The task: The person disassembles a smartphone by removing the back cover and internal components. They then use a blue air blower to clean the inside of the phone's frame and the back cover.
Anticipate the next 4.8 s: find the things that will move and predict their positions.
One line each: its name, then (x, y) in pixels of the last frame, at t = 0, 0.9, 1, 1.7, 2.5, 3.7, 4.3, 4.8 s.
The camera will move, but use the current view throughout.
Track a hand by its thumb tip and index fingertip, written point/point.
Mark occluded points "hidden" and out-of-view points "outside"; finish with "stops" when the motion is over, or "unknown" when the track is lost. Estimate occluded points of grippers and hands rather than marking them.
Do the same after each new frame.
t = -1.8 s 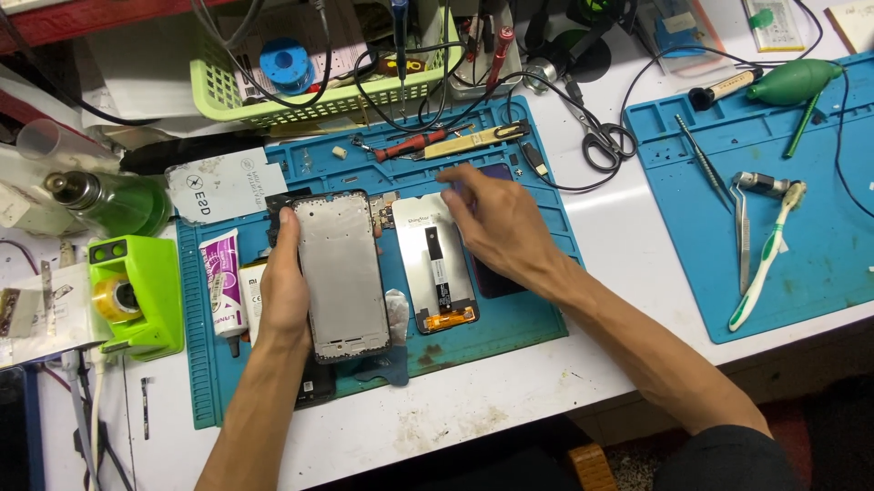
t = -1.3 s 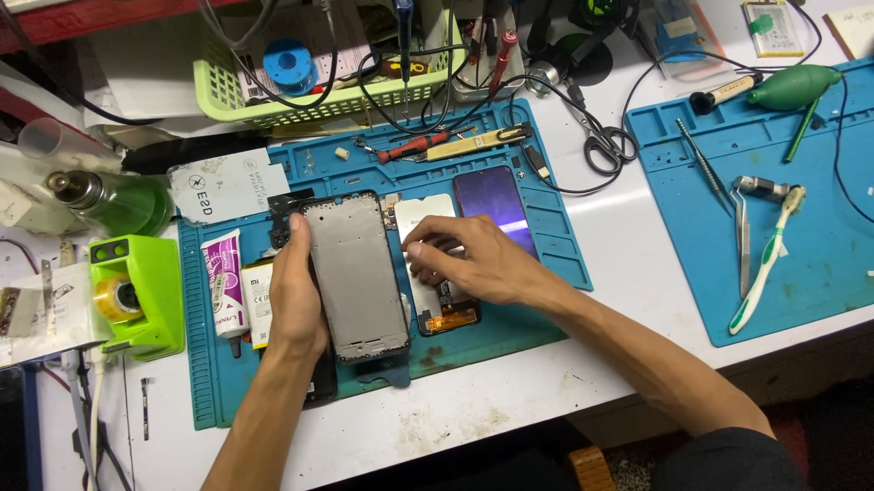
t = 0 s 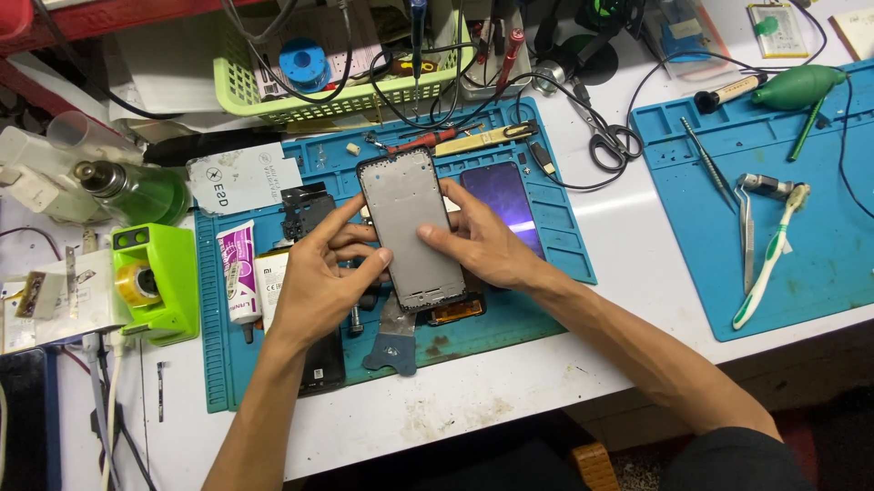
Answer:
gray smartphone frame: (411, 229) (429, 220) (433, 216) (442, 210) (443, 212) (427, 217) (418, 221) (410, 231)
left hand: (382, 258)/(364, 197) (391, 267)/(388, 213) (395, 260)/(395, 220) (401, 265)/(404, 225) (400, 252)/(408, 266) (394, 255)/(393, 271) (387, 251)/(388, 271) (381, 265)/(388, 268)
right hand: (421, 231)/(410, 198) (426, 242)/(427, 194) (429, 240)/(430, 190) (436, 230)/(441, 186) (434, 230)/(447, 189) (418, 237)/(419, 199) (414, 240)/(411, 203) (413, 251)/(405, 229)

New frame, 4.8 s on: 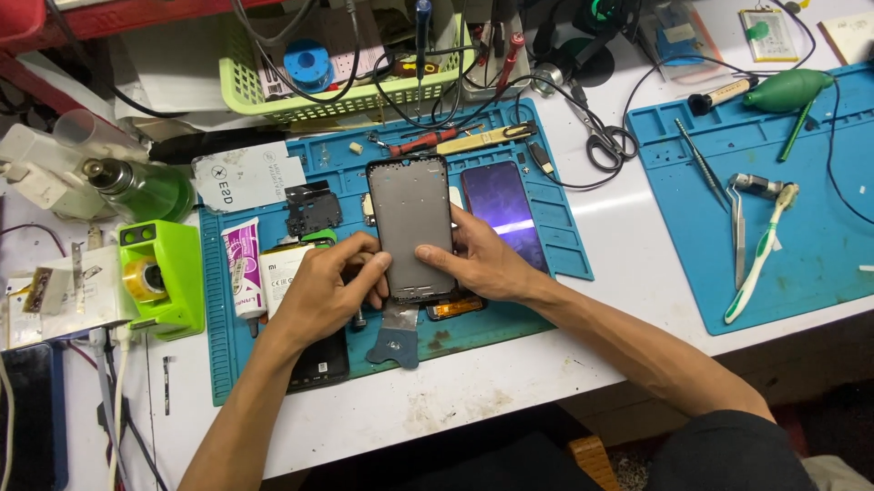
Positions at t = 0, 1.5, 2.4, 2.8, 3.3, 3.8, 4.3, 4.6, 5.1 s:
gray smartphone frame: (414, 228) (415, 226) (410, 231) (412, 230) (405, 243) (408, 240) stops
left hand: (385, 261)/(392, 264) (385, 270)/(391, 230) (383, 261)/(380, 214) (379, 251)/(376, 206) (374, 275)/(355, 179) (379, 285)/(362, 176) (384, 289)/(371, 183) (374, 252)/(369, 188) (380, 283)/(367, 188)
right hand: (417, 248)/(409, 227) (416, 244)/(407, 227) (413, 246)/(403, 229) (412, 246)/(403, 228) (409, 260)/(399, 243) (409, 255)/(402, 237) stops

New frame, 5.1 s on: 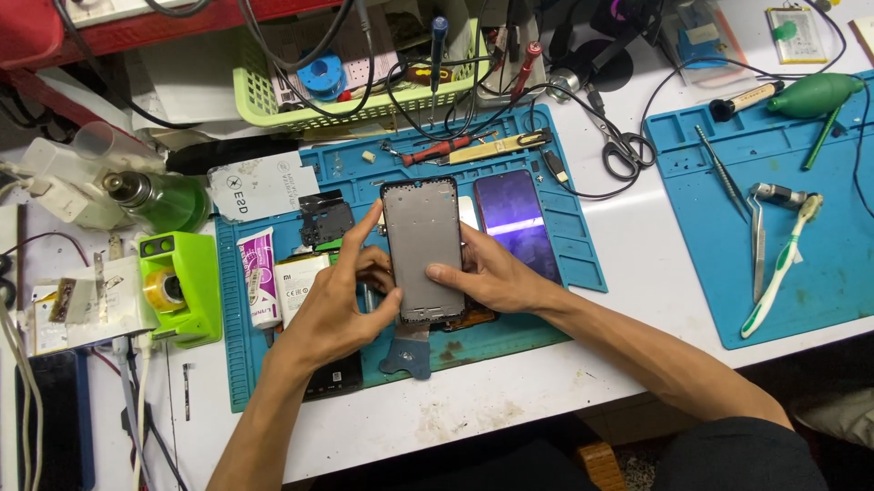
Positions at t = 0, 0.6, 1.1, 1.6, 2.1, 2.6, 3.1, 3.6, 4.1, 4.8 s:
left hand: (393, 296)/(381, 203) (384, 259)/(379, 208) (386, 262)/(382, 208) (393, 280)/(382, 204) (386, 269)/(379, 206) (382, 262)/(378, 210) (381, 258)/(379, 212) (381, 258)/(380, 211) (389, 271)/(378, 204) (379, 247)/(374, 204)

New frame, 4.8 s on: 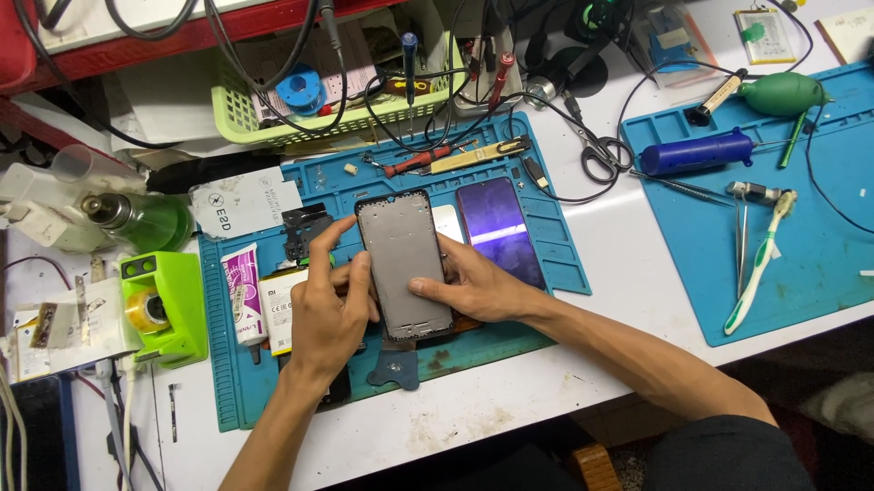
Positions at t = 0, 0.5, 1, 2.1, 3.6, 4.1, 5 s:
gray smartphone frame: (404, 265) (406, 264) (427, 269) (438, 272) (448, 268) stops
blue electric glue remover tool: (696, 153) (696, 153) (696, 153) (696, 153) (723, 153) (673, 228) (351, 310)
left hand: (359, 261)/(353, 218) (378, 266)/(385, 259) (398, 267)/(403, 266) (417, 256)/(406, 244) (530, 287)/(514, 282) (504, 248)/(525, 259) (351, 259)/(384, 282)
right hand: (409, 282)/(397, 256) (411, 282)/(398, 256) (454, 277)/(440, 242) (555, 282)/(537, 253) (700, 182)/(680, 139) (630, 259)/(614, 215) (442, 267)/(436, 195)

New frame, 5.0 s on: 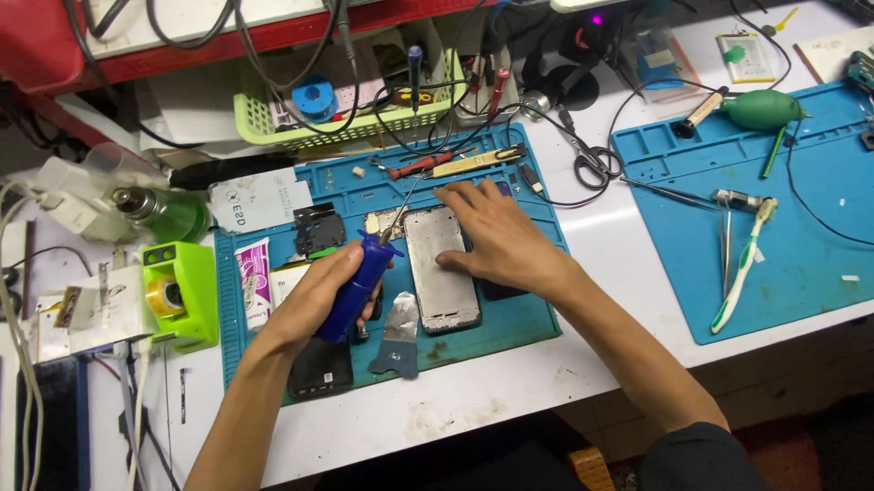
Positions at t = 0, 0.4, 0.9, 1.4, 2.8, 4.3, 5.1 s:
gray smartphone frame: (442, 269) (442, 270) (440, 286) (439, 283) (414, 264) (426, 265) (434, 270)
blue electric glue remover tool: (355, 289) (340, 288) (339, 290) (347, 292) (303, 286) (286, 303) (263, 315)
left hand: (356, 249)/(386, 274) (334, 248)/(368, 253) (361, 260)/(369, 259) (370, 257)/(382, 258) (305, 255)/(336, 255) (300, 296)/(307, 311) (281, 318)/(277, 288)
right hand: (440, 262)/(436, 196) (441, 244)/(430, 190) (455, 231)/(445, 189) (457, 243)/(447, 192) (453, 213)/(377, 240) (447, 221)/(381, 259) (436, 229)/(387, 277)

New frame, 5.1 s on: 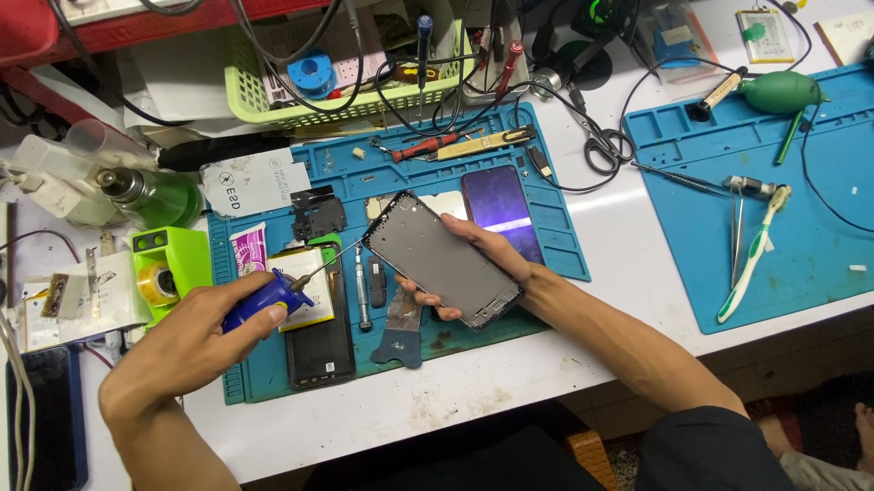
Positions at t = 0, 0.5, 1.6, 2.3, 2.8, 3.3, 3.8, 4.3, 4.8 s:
gray smartphone frame: (441, 259) (443, 271) (440, 278) (435, 284) (433, 288) (443, 293) (452, 303) (457, 313) (457, 310)
blue electric glue remover tool: (262, 306) (255, 314) (261, 309) (274, 308) (279, 302) (277, 305) (248, 293) stops
left hand: (282, 309)/(276, 277) (276, 320)/(268, 283) (280, 313)/(285, 291) (287, 313)/(293, 290) (297, 307)/(293, 279) (295, 315)/(289, 275) (281, 306)/(276, 268) (282, 312)/(268, 285) (282, 312)/(277, 267)
right hand: (444, 217)/(391, 266) (441, 228)/(396, 287) (435, 234)/(391, 292) (429, 242)/(388, 299) (424, 244)/(384, 299) (426, 247)/(394, 312) (429, 270)/(426, 334) (432, 275)/(427, 320) (430, 275)/(422, 351)

